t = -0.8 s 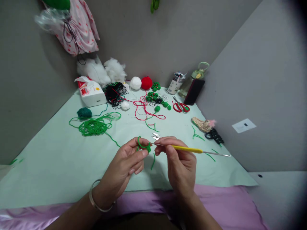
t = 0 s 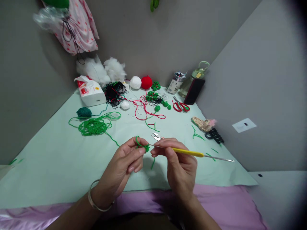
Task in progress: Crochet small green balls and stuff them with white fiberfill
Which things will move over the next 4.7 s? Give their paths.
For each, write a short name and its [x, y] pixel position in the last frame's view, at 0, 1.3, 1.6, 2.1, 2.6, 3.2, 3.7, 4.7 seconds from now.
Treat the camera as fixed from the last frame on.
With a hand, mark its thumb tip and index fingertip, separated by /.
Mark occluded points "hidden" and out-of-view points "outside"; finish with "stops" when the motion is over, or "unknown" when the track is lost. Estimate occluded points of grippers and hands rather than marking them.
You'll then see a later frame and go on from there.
yellow-handled crochet hook: [188, 152] [191, 159] [188, 160] [187, 160] [183, 154] [153, 193] [171, 157] [173, 169]
small green crochet piece with working yarn: [146, 149] [145, 148] [145, 148] [146, 148] [149, 152] [146, 154] [132, 156] [142, 156]
left hand: [148, 146]/[147, 146] [147, 143]/[147, 144] [148, 143]/[148, 144] [147, 143]/[146, 145] [154, 149]/[149, 142] [146, 150]/[145, 140] [133, 154]/[135, 142] [142, 153]/[137, 138]
right hand: [167, 147]/[160, 146] [166, 149]/[160, 146] [163, 151]/[157, 149] [162, 151]/[155, 150] [160, 149]/[153, 148] [148, 162]/[137, 158] [147, 152]/[138, 153] [149, 158]/[142, 156]

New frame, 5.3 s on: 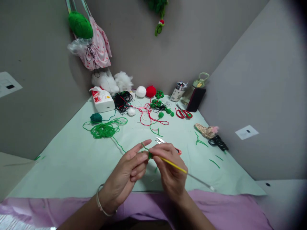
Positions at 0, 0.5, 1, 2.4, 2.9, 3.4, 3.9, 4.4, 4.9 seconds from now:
yellow-handled crochet hook: [176, 165] [178, 154] [158, 185] [165, 184] [180, 161] [178, 154] [158, 183] [177, 152] [183, 163]
right hand: [155, 156]/[149, 151] [161, 150]/[155, 151] [154, 161]/[145, 156] [154, 162]/[146, 156] [157, 156]/[151, 151] [161, 151]/[155, 152] [153, 159]/[145, 155] [161, 149]/[154, 150] [161, 155]/[153, 152]

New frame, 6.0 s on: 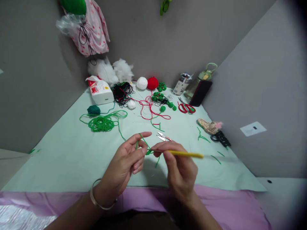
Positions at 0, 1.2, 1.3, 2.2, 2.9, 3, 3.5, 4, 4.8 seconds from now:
yellow-handled crochet hook: [186, 154] [184, 148] [183, 144] [175, 170] [166, 183] [170, 178] [166, 178] [184, 150] [184, 159]
right hand: [163, 151]/[154, 150] [164, 145]/[157, 147] [166, 146]/[157, 148] [158, 153]/[151, 148] [156, 156]/[147, 152] [157, 154]/[149, 151] [155, 153]/[147, 148] [163, 146]/[157, 147] [159, 152]/[152, 148]

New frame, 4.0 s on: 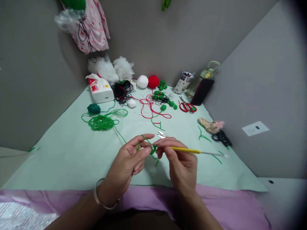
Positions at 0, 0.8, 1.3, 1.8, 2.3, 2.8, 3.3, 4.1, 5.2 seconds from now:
yellow-handled crochet hook: [186, 150] [186, 159] [185, 151] [171, 182] [176, 173] [184, 150] [188, 149] [184, 142] [183, 182]
left hand: [155, 147]/[155, 137] [157, 148]/[157, 139] [155, 146]/[155, 138] [155, 146]/[156, 138] [156, 146]/[155, 136] [155, 147]/[156, 140] [154, 149]/[156, 135] [152, 147]/[151, 135] [148, 150]/[152, 137]
right hand: [164, 146]/[158, 146] [160, 151]/[153, 147] [167, 146]/[159, 146] [160, 156]/[151, 151] [158, 153]/[151, 147] [164, 146]/[158, 146] [169, 146]/[162, 146] [171, 140]/[165, 142] [159, 161]/[149, 159]

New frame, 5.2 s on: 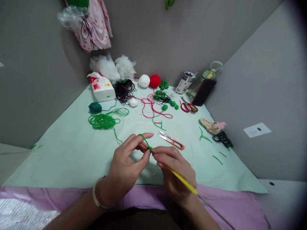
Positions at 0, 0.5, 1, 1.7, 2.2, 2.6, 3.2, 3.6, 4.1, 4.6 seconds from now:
yellow-handled crochet hook: [185, 183] [186, 171] [193, 159] [191, 152] [186, 144] [182, 146] [180, 146] [182, 144] [176, 145] [172, 145]
small green crochet piece with working yarn: [151, 149] [153, 149] [150, 151] [151, 151] [154, 152] [156, 151] [158, 153] [159, 150] [154, 151] [151, 152]
left hand: [150, 149]/[154, 137] [154, 148]/[150, 135] [153, 146]/[151, 131] [159, 152]/[154, 132] [161, 154]/[159, 136] [153, 146]/[154, 140] [153, 151]/[156, 137] [151, 149]/[154, 139] [155, 149]/[153, 136] [152, 147]/[153, 136]
right hand: [160, 161]/[151, 159] [161, 156]/[154, 153] [170, 153]/[163, 150] [170, 150]/[163, 150] [172, 145]/[166, 149] [165, 144]/[159, 144] [156, 147]/[160, 147] [160, 144]/[161, 144] [154, 147]/[158, 146] [152, 150]/[156, 148]

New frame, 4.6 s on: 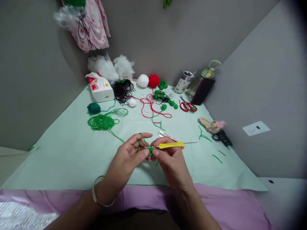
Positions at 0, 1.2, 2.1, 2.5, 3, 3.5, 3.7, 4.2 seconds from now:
yellow-handled crochet hook: [172, 145] [180, 171] [184, 148] [187, 143] [196, 154] [192, 173] [176, 191] [186, 158]
left hand: [151, 147]/[152, 136] [153, 144]/[150, 129] [155, 146]/[152, 132] [152, 145]/[151, 132] [153, 147]/[153, 135] [151, 149]/[152, 137] [154, 151]/[151, 133] [155, 148]/[154, 137]
right hand: [152, 150]/[155, 148] [157, 151]/[149, 147] [163, 143]/[157, 144] [171, 141]/[163, 146] [173, 149]/[164, 152] [165, 157]/[156, 156] [157, 160]/[149, 155] [163, 149]/[155, 148]

